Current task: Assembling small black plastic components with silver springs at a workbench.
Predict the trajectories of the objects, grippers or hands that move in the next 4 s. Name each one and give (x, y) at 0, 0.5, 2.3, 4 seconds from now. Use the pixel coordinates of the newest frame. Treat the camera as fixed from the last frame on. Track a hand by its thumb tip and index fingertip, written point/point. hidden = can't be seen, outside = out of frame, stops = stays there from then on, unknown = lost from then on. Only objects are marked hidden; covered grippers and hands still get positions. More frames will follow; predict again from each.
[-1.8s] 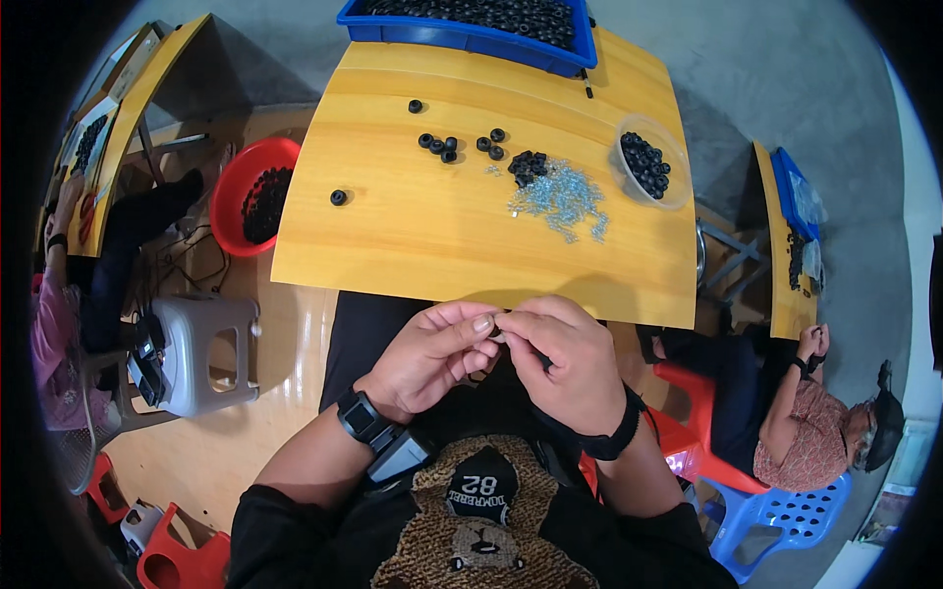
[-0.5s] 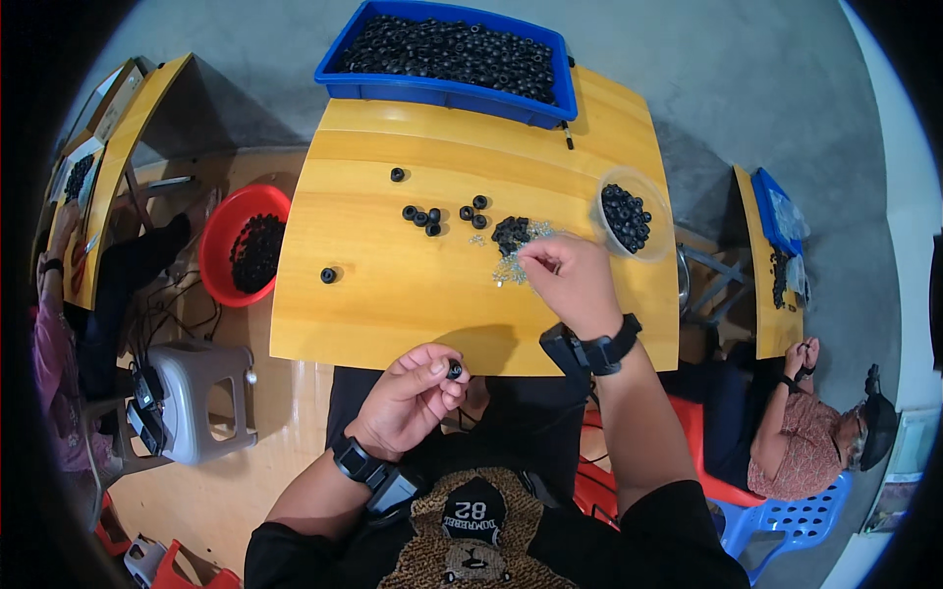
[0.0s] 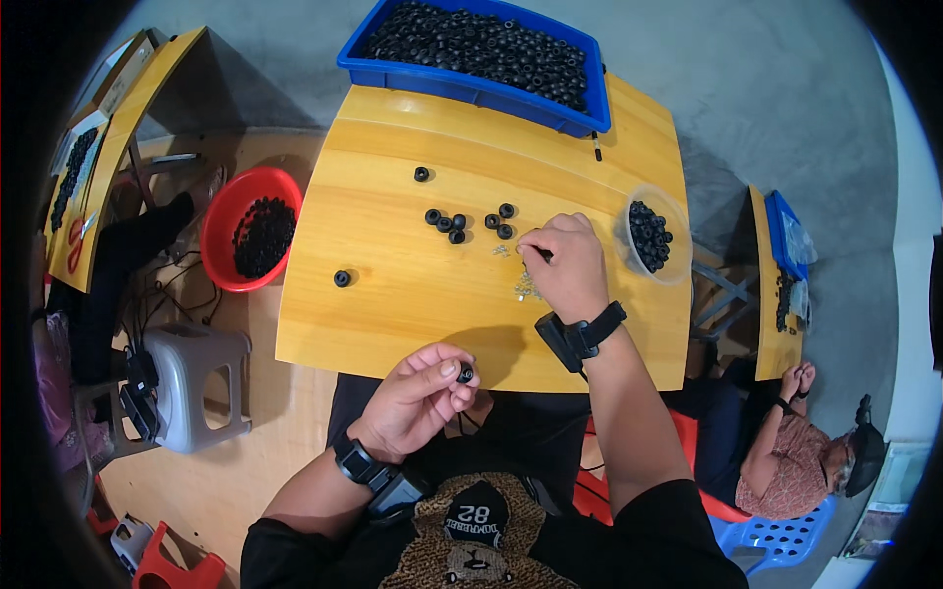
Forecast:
black plastic ring housing: (464, 373) (466, 369) (520, 416) (523, 429)
small black plastic plunger: hidden (524, 258) (542, 419) (530, 432)
left hand: (443, 365)/(461, 363) (447, 360)/(464, 358) (500, 417)/(517, 402) unknown
right hand: (531, 250)/(528, 250) (529, 250)/(528, 248) (548, 428)/(546, 409) (535, 443)/(540, 437)

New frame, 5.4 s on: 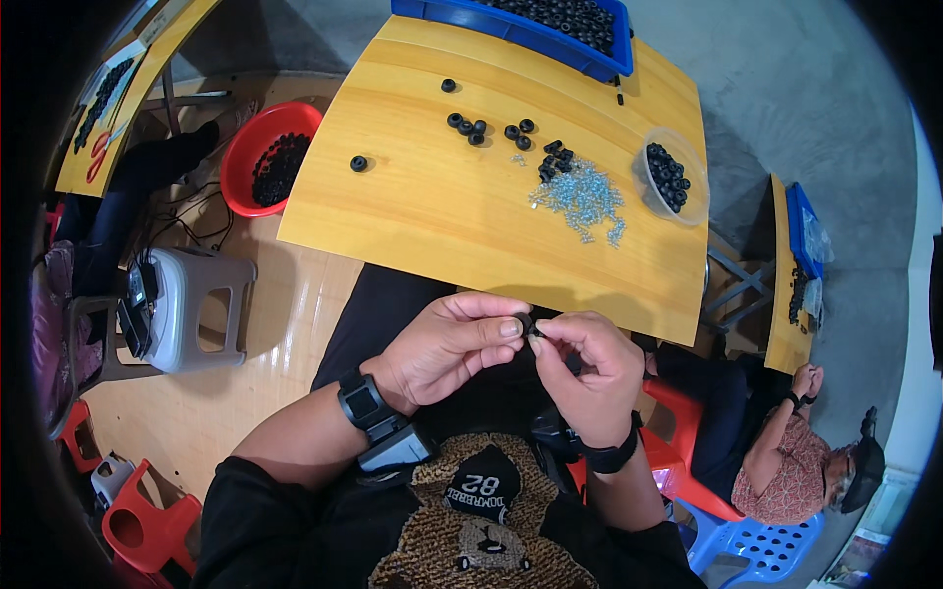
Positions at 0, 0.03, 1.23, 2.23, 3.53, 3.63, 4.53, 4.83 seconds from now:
black plastic ring housing: (523, 324) (524, 324) (519, 338) (514, 375) (518, 368) (518, 365) (507, 358) (496, 326)
left hand: (499, 324)/(519, 307) (500, 325)/(520, 307) (505, 344)/(516, 315) (507, 381)/(507, 333) (500, 368)/(511, 321) (501, 371)/(511, 324) (494, 350)/(496, 322) (480, 327)/(496, 298)
right hand: (536, 344)/(544, 329) (537, 344)/(544, 328) (534, 359)/(543, 344) (514, 405)/(493, 372) (511, 394)/(510, 374) (509, 397)/(509, 376) (497, 380)/(496, 359) (490, 351)/(475, 316)

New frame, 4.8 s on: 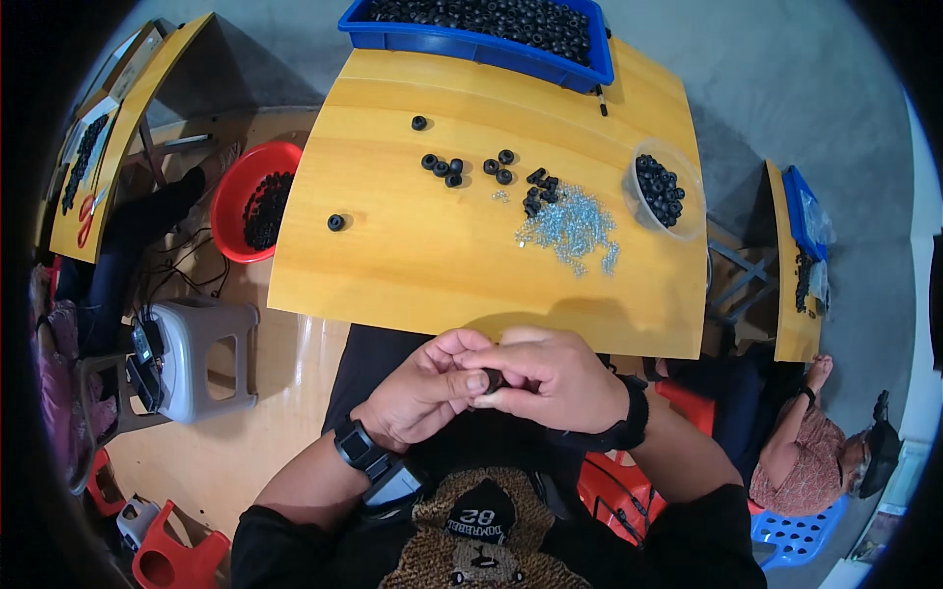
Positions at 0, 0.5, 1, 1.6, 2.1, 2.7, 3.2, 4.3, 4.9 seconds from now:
black plastic ring housing: (491, 380) (488, 371) (476, 357) (479, 375) (479, 365) (486, 377) (491, 366) hidden hidden
left hand: (475, 383)/(489, 351) (466, 375)/(495, 360) (462, 360)/(490, 349) (452, 373)/(491, 366) (454, 373)/(498, 359) (472, 391)/(504, 364) (468, 358)/(502, 353) (433, 284)/(460, 278) (444, 287)/(466, 284)
right hand: (488, 405)/(469, 373) (491, 388)/(479, 362) (490, 384)/(473, 349) (500, 395)/(487, 362) (486, 391)/(497, 299) (448, 390)/(453, 330) (499, 388)/(500, 356) (698, 210)/(699, 206) (531, 201)/(534, 199)

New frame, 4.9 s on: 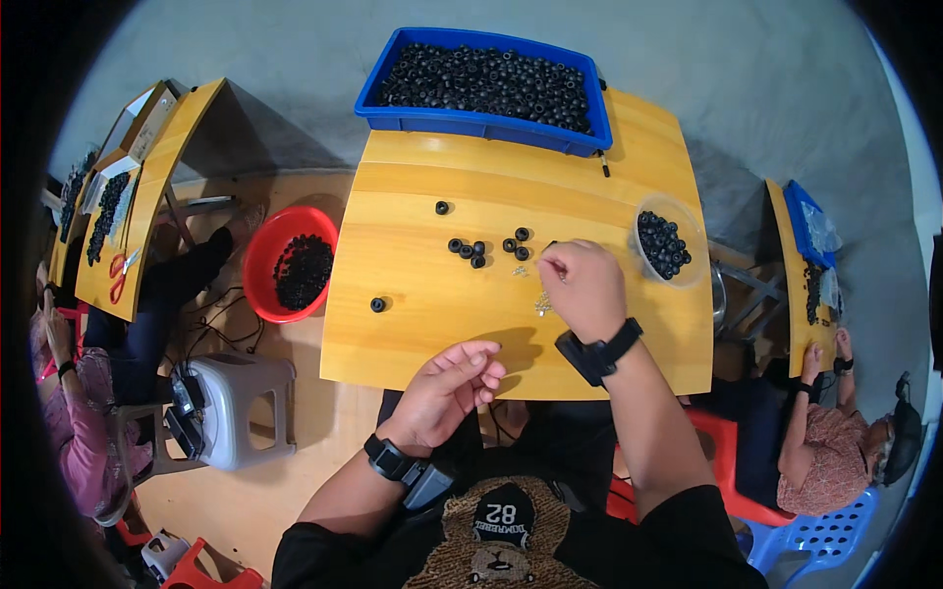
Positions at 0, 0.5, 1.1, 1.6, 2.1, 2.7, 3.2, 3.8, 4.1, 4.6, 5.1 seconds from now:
black plastic ring housing: (522, 253) (524, 254) (524, 391) (513, 418) (520, 429) (521, 440) (529, 435) (519, 419) (506, 411) (512, 407) (512, 404)
left hand: (474, 356)/(493, 351) (470, 356)/(491, 351) (502, 393)/(514, 381) (494, 417)/(505, 396) (507, 436)/(512, 402) (508, 439)/(517, 412) (509, 429)/(521, 423) (498, 416)/(512, 406) (493, 409)/(506, 405) (496, 404)/(508, 402) (496, 401)/(510, 399)
right hand: (543, 271)/(546, 269) (527, 264)/(533, 256) (528, 403)/(524, 384) (536, 423)/(535, 407) (539, 430)/(533, 415) (529, 445)/(521, 423) (532, 444)/(520, 420) (527, 431)/(517, 406) (589, 379)/(601, 350) (589, 371)/(599, 338) (590, 370)/(598, 342)

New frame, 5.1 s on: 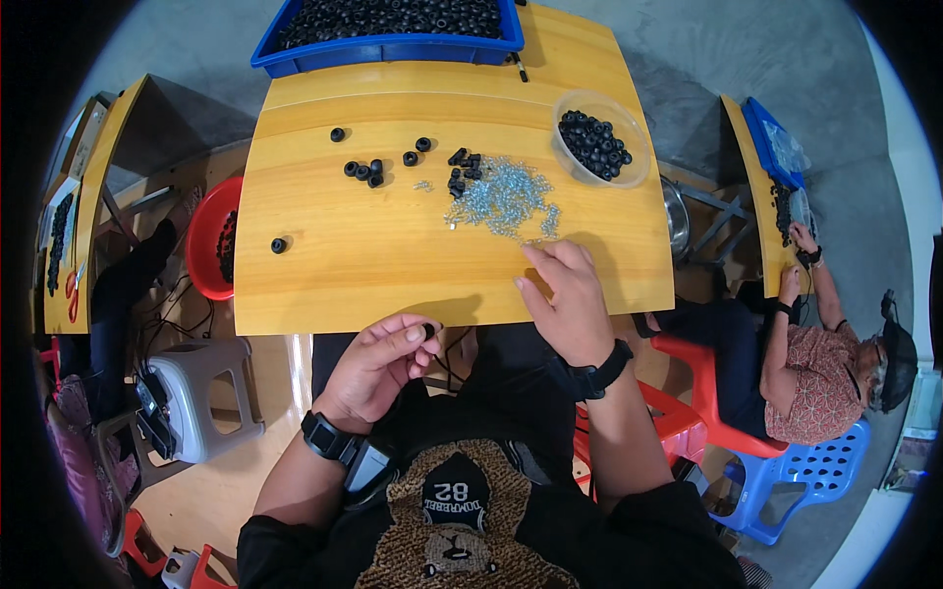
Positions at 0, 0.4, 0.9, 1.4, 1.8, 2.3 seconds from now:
small silver spring: hidden hidden hidden hidden (541, 227) (508, 304)
left hand: (412, 332)/(430, 328) (410, 328)/(427, 327) (409, 322)/(427, 328) (410, 324)/(429, 328) (410, 330)/(428, 326) (426, 360)/(431, 334)
right hand: (524, 288)/(528, 255) (536, 280)/(537, 255) (549, 238)/(546, 231) (542, 233)/(540, 230) (547, 233)/(546, 228) (516, 312)/(517, 301)

